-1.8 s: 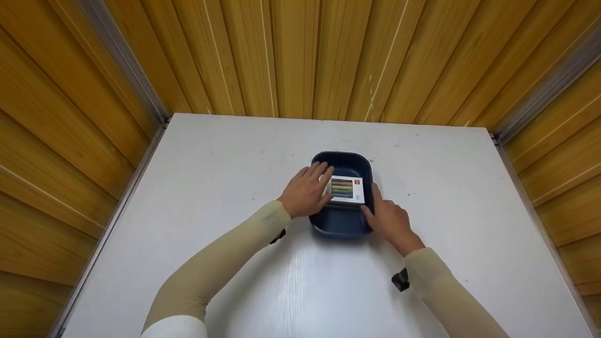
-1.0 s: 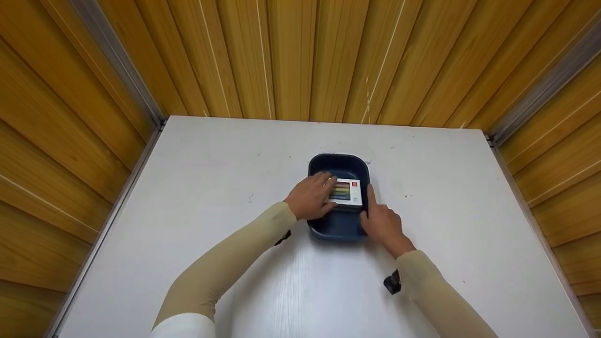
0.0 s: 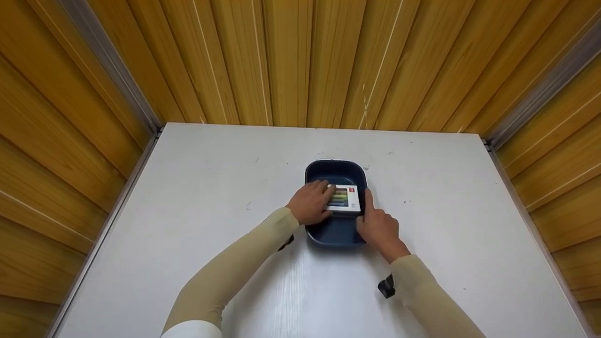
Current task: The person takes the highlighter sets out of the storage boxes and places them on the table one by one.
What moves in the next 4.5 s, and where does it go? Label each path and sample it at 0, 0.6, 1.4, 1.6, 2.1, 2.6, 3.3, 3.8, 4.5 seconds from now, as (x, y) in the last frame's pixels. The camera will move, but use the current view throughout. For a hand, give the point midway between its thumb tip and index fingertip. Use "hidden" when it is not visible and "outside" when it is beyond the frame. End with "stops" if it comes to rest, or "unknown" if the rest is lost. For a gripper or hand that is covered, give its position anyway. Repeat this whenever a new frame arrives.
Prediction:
white highlighter box: (339, 197) (337, 194) (329, 184) (324, 182) (311, 180) (297, 181) (284, 182) (280, 187) (284, 184)
left hand: (339, 203) (337, 200) (329, 191) (325, 189) (311, 187) (299, 188) (286, 189) (282, 193) (285, 189)

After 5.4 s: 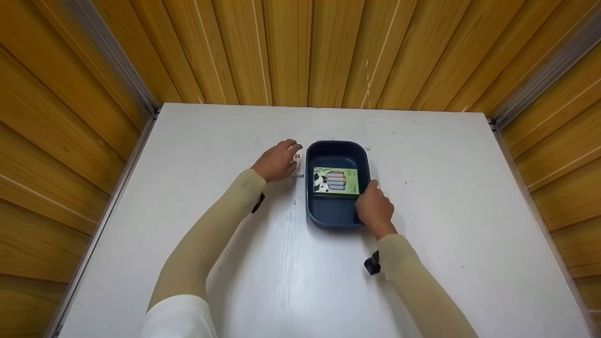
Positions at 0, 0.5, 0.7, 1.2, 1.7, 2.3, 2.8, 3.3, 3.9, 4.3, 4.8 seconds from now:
left hand: (304, 158) (325, 161) (329, 163) (337, 170) (337, 180) (338, 188) stops

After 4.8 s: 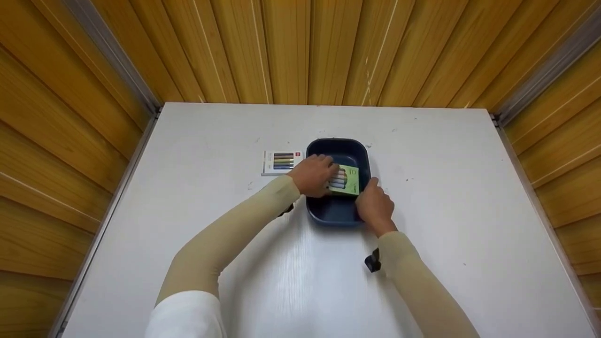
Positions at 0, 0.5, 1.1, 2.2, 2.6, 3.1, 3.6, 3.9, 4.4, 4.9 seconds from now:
green panda highlighter box: (336, 177) (335, 178) (330, 178) (314, 175) (308, 176) (302, 176) (299, 178) (295, 179) (291, 181) (286, 181)
left hand: (339, 183) (336, 184) (331, 184) (318, 182) (314, 183) (307, 182) (303, 186) (300, 187) (296, 187) (291, 185)

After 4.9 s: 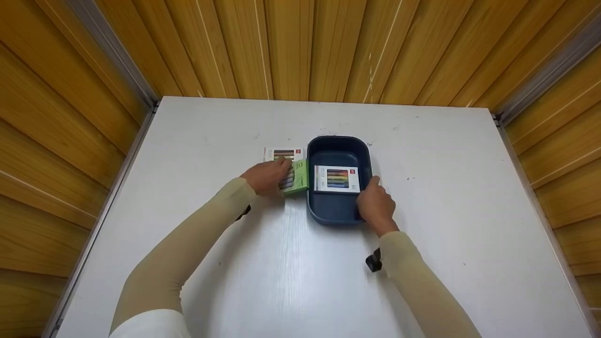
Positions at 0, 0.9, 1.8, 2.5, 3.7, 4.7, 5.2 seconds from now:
left hand: (291, 182) (284, 182) (284, 181) (284, 181) (286, 175) (297, 172) (306, 169)

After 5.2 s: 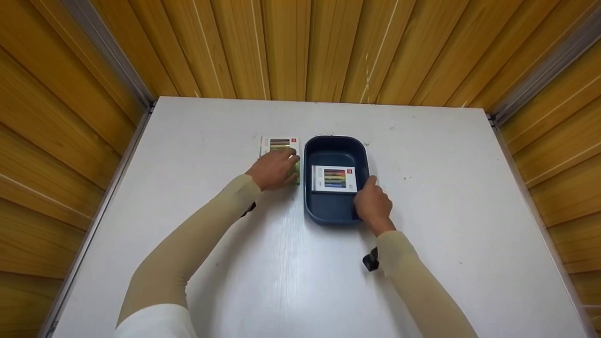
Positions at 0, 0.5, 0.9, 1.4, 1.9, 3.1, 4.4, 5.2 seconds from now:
left hand: (303, 169) (310, 170) (317, 171) (322, 172) (328, 175) (337, 184) (342, 185) (345, 186)

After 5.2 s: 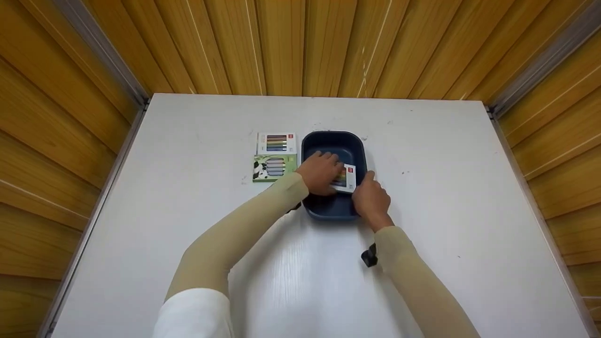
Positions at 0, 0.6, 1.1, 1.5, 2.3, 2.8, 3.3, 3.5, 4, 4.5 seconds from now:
white highlighter box: (333, 177) (327, 177) (319, 174) (313, 174) (300, 174) (293, 177) (286, 180) (282, 181) (276, 187) (277, 191)
left hand: (343, 181) (336, 181) (328, 179) (322, 179) (311, 179) (303, 180) (296, 183) (293, 185) (287, 191) (287, 197)

